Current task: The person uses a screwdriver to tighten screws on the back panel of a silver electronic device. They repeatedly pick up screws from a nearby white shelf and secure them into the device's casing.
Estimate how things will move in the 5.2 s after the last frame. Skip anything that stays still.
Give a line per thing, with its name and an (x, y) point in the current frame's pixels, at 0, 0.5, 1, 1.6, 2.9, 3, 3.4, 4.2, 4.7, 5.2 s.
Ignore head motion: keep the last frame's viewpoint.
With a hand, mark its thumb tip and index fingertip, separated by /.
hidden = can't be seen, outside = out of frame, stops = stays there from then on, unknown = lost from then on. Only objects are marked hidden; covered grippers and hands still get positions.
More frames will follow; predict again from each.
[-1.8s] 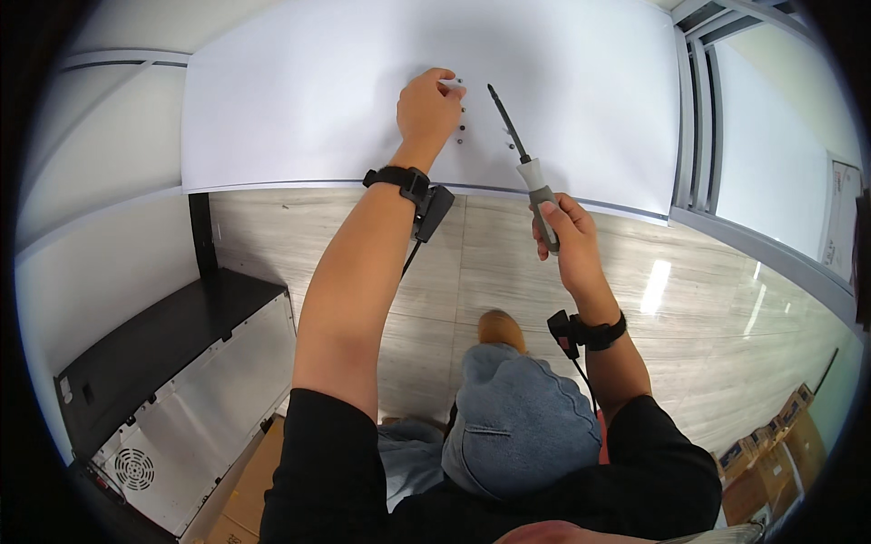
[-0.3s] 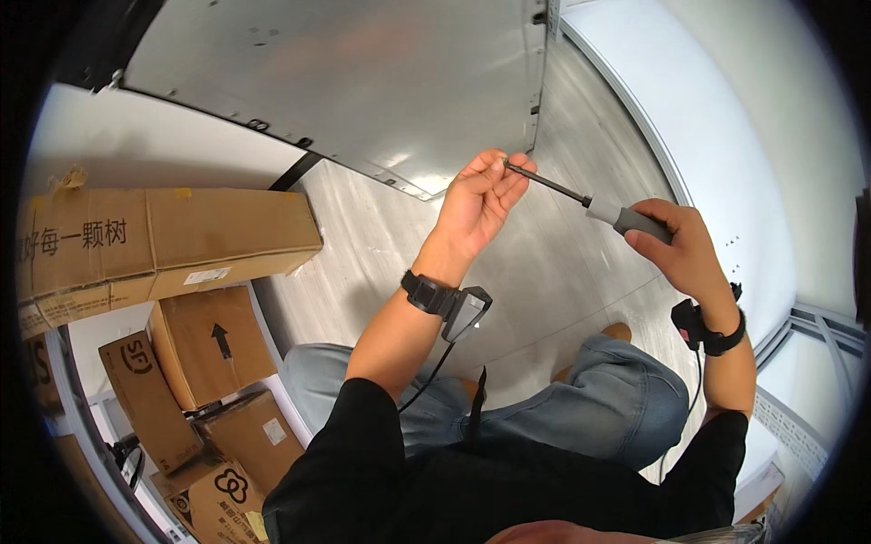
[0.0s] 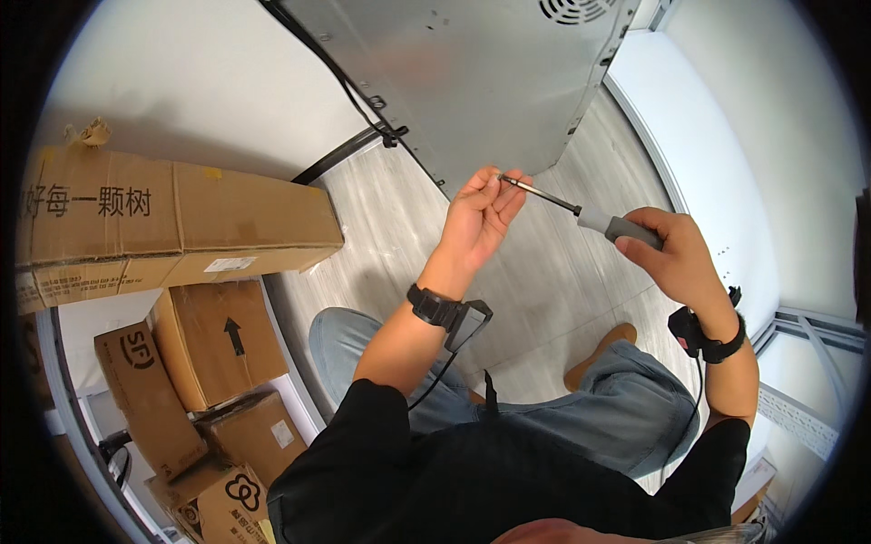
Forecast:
gray and white screwdriver: (591, 219) (503, 239) (492, 255) (470, 240) (462, 219) stops
small metal screw: (499, 177) (438, 193) (434, 208) (432, 180) (432, 148) (433, 147) (429, 149) (432, 149) (431, 149) hidden
left hand: (493, 178)/(498, 174) (432, 193)/(439, 189) (429, 209)/(433, 205) (425, 181)/(433, 180) (431, 160)/(443, 150) (432, 160)/(443, 150) (435, 162)/(450, 154) (440, 164)/(452, 161) (440, 164)/(454, 163) (429, 149)/(452, 144)
right hand: (625, 243)/(628, 236) (530, 267)/(542, 258) (511, 280)/(522, 279) (480, 269)/(497, 263) (471, 243)/(480, 251) (471, 245)/(483, 251) (486, 243)/(476, 250) (473, 255)/(470, 267) (495, 245)/(483, 259) (508, 238)/(473, 265)

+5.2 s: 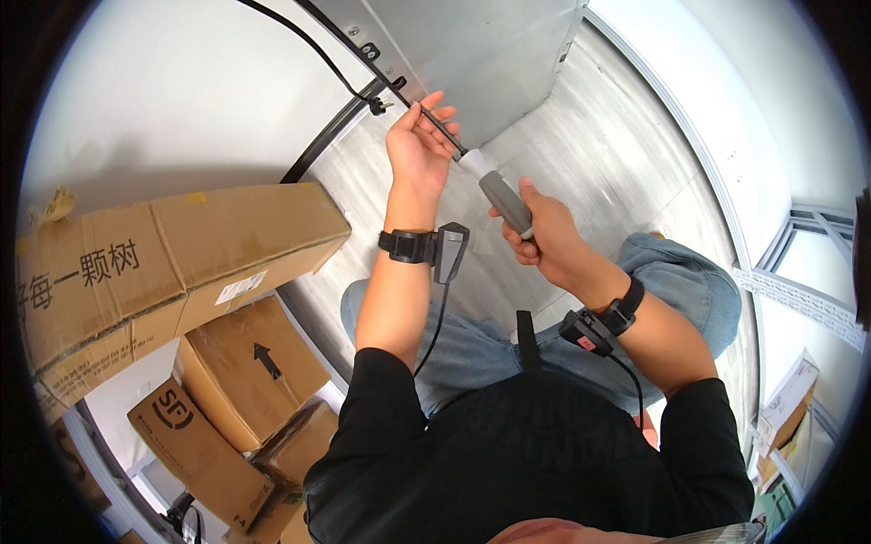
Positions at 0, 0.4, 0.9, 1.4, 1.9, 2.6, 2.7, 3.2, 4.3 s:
gray and white screwdriver: (474, 163) (472, 170) (676, 126) (728, 187) (731, 196) (679, 135) (662, 127) (547, 112) (465, 188)
small metal screw: hidden hidden hidden (728, 144) (701, 124) (642, 90) (615, 90) (488, 124) (422, 134)
left hand: (416, 107)/(439, 96) (398, 110)/(419, 98) (592, 88)/(604, 90) (706, 135)/(703, 131) (717, 147)/(714, 144) (628, 89)/(633, 94) (603, 90)/(608, 93) (479, 125)/(486, 125) (418, 140)/(428, 136)
right hand: (527, 178)/(496, 216) (506, 186)/(492, 225) (701, 143)/(694, 143) (734, 204)/(725, 198) (739, 210)/(731, 204) (694, 142)/(684, 141) (681, 133)/(670, 133) (569, 116)/(571, 104) (478, 201)/(477, 209)

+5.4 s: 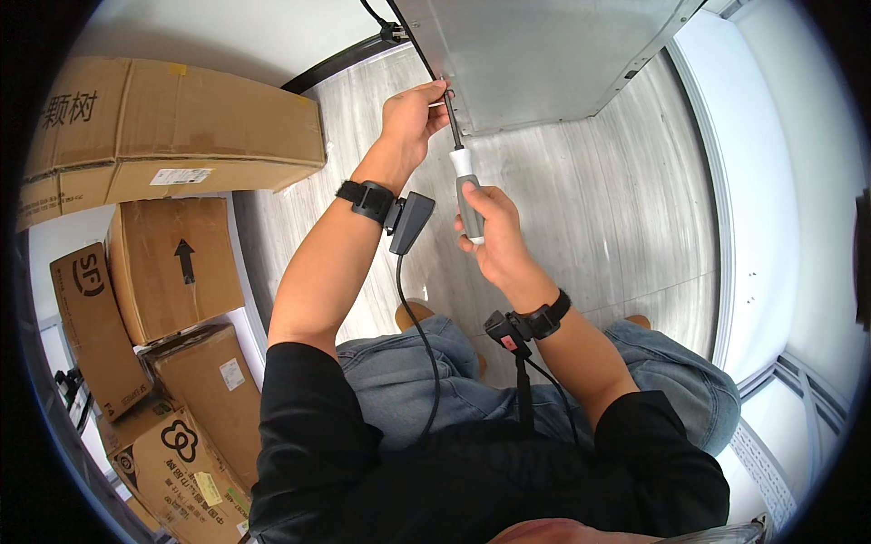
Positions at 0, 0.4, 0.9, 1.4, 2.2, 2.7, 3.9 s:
gray and white screwdriver: (461, 162) (461, 161) (460, 160) (459, 161) (461, 161) (461, 160) (585, 132)
left hand: (439, 85)/(449, 86) (434, 85)/(447, 83) (435, 83)/(447, 82) (435, 83)/(447, 82) (439, 83)/(450, 84) (437, 84)/(450, 83) (460, 108)/(471, 112)
right hand: (471, 181)/(466, 196) (476, 180)/(463, 195) (479, 178)/(456, 198) (475, 180)/(461, 197) (481, 178)/(468, 194) (486, 175)/(466, 192) (608, 148)/(607, 170)

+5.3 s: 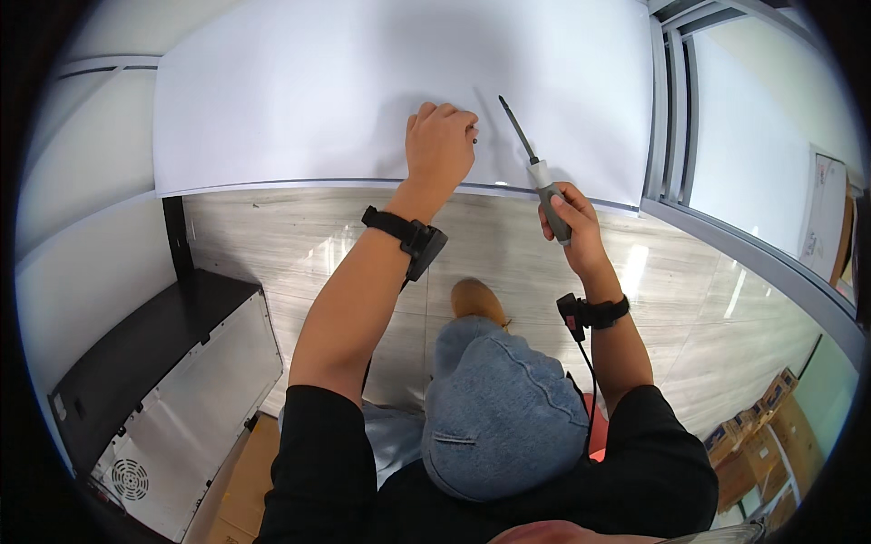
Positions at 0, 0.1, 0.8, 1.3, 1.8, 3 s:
gray and white screwdriver: (539, 171) (539, 174) (354, 248) (293, 308) (254, 328) (278, 323)
small metal screw: hidden hidden (286, 260) (273, 326) (253, 332) (238, 305)
left hand: (469, 130)/(472, 123) (469, 125)/(470, 120) (281, 263)/(287, 256) (268, 328)/(272, 322) (252, 337)/(253, 330) (234, 308)/(238, 301)
right hand: (556, 196)/(546, 197) (554, 198)/(543, 196) (377, 254)/(363, 238) (304, 306)/(295, 295) (266, 328)/(258, 309) (288, 337)/(295, 322)

